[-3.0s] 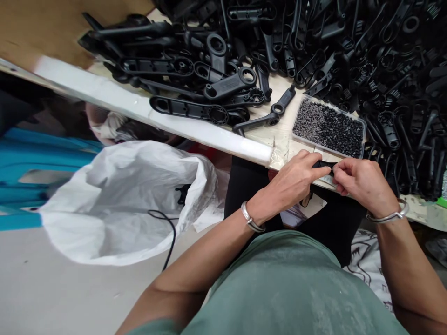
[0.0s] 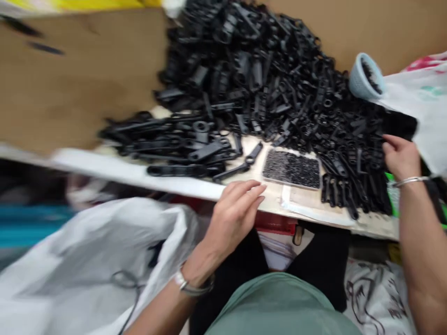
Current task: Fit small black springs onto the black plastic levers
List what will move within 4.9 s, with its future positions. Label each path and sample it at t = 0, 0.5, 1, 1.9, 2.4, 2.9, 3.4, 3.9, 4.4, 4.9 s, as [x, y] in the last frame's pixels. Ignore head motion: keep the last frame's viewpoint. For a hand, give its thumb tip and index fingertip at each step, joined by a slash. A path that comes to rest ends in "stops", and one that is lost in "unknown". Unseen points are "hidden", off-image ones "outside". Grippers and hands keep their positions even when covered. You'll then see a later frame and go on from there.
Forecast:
black plastic lever: [232, 171] [234, 165] [236, 156] [297, 202] [288, 197] stops
left hand: [260, 196]/[268, 189] [241, 170]/[243, 171] [241, 152]/[240, 142] [287, 207]/[297, 200] [282, 194]/[289, 187] [277, 171]/[278, 178] [278, 167]/[282, 172] [276, 166]/[282, 167] [281, 167]/[283, 164] [288, 169]/[286, 162]

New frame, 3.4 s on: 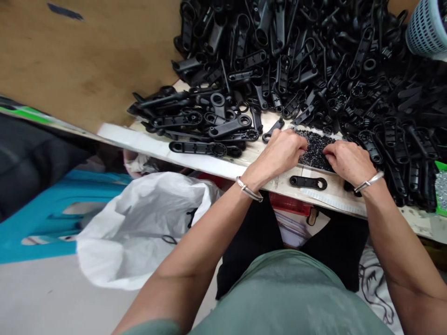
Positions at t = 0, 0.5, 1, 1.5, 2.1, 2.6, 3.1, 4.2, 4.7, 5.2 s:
small black spring: hidden hidden hidden hidden [325, 162] [329, 171] [325, 172] [329, 185] [323, 186] [332, 186]
left hand: [301, 149]/[304, 155] [299, 148]/[305, 148] [305, 148]/[307, 145] [313, 151]/[312, 143] [326, 164]/[321, 150] [331, 174]/[324, 160] [330, 176]/[321, 163] [299, 186]/[308, 182] [301, 189]/[309, 186] [308, 186]/[313, 183]
right hand: [327, 154]/[323, 157] [326, 155]/[322, 156] [327, 153]/[322, 151] [324, 150]/[325, 146] [329, 168]/[330, 159] [330, 175]/[335, 167] [324, 175]/[329, 170] [332, 186]/[330, 187] [326, 187]/[323, 189] [336, 187]/[334, 189]

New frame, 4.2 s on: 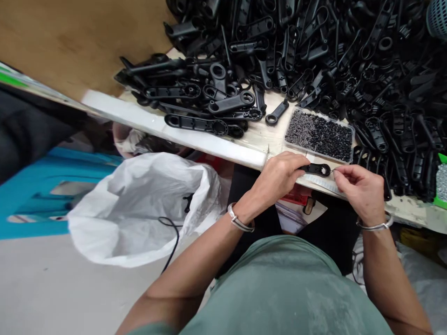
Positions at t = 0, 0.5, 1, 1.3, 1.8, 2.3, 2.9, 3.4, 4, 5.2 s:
black plastic lever: [314, 169] [315, 171] [316, 170] [323, 170] [325, 173] [319, 173] [316, 173] [314, 174] [313, 175] [326, 166]
left hand: [302, 171]/[312, 167] [305, 174]/[313, 171] [312, 171]/[317, 168] [323, 166]/[325, 165] [318, 167]/[324, 171] [314, 173]/[317, 166] [306, 176]/[314, 172] [306, 177]/[315, 172] [308, 176]/[315, 173] [314, 185]/[324, 181]
right hand: [336, 172]/[333, 173] [330, 174]/[326, 176] [339, 174]/[336, 176] [339, 179]/[335, 180] [333, 179]/[329, 181] [334, 179]/[330, 182] [329, 176]/[325, 179] [328, 178]/[325, 184] [326, 175]/[326, 179] [324, 168]/[327, 162]

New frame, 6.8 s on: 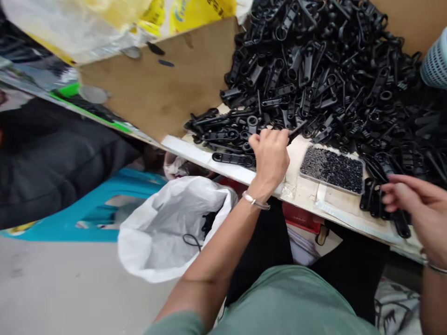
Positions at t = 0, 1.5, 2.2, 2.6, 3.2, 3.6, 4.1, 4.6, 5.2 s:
black plastic lever: [296, 132] [324, 194] stops
left hand: [285, 142]/[292, 141] [314, 167]/[314, 173] [314, 162]/[315, 168] [311, 163]/[312, 169] [334, 169]/[336, 173] [332, 169]/[334, 172] [326, 176]/[331, 175] [347, 181]/[351, 180] [345, 188]/[347, 188]
right hand: [378, 188]/[373, 180] [334, 174]/[330, 172] [340, 173]/[338, 173] [339, 177]/[338, 175] [342, 175]/[341, 177] [351, 177]/[347, 175] [353, 177]/[346, 177] [351, 178]/[351, 175] [347, 188]/[347, 184]

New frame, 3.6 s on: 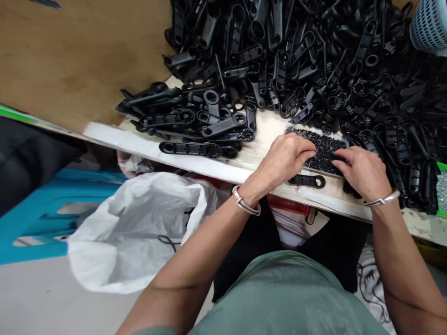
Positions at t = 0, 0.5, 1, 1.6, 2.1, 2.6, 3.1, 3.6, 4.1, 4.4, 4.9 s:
black plastic lever: [307, 181] [307, 181] [307, 181] [307, 181] [307, 181] [307, 181] [307, 181] [307, 181] [312, 181] [311, 182] [322, 185]
small black spring: hidden hidden [332, 165] [329, 173] [330, 180] [329, 180] [327, 183] [327, 186] [328, 188] [326, 187] [332, 191]
left hand: [314, 152]/[316, 156] [307, 161]/[313, 160] [329, 165]/[333, 164] [327, 173]/[330, 174] [328, 179]/[334, 183] [324, 180]/[329, 182] [322, 181]/[327, 184] [322, 189]/[329, 191] [305, 187]/[311, 183] [299, 185]/[304, 189] [322, 186]/[317, 190]
right hand: [335, 160]/[331, 157] [337, 159]/[331, 159] [334, 163]/[334, 158] [330, 174]/[329, 168] [330, 179]/[331, 174] [329, 184]/[332, 182] [325, 188]/[329, 184] [326, 190]/[323, 188] [329, 189]/[327, 189] [329, 187]/[326, 188] [334, 191]/[332, 191]

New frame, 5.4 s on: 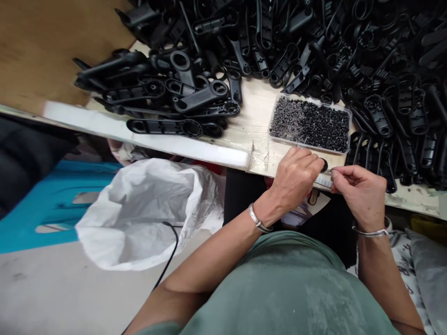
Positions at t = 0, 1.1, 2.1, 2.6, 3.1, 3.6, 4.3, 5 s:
black plastic lever: [321, 165] [321, 168] [322, 173] [322, 176] [325, 175] stops
left hand: [322, 165]/[319, 169] [316, 168]/[319, 172] [318, 169]/[321, 176] [317, 171]/[320, 177] [322, 172]/[322, 178] [316, 171]/[321, 175] [316, 172]/[317, 175] [320, 170]/[321, 179]

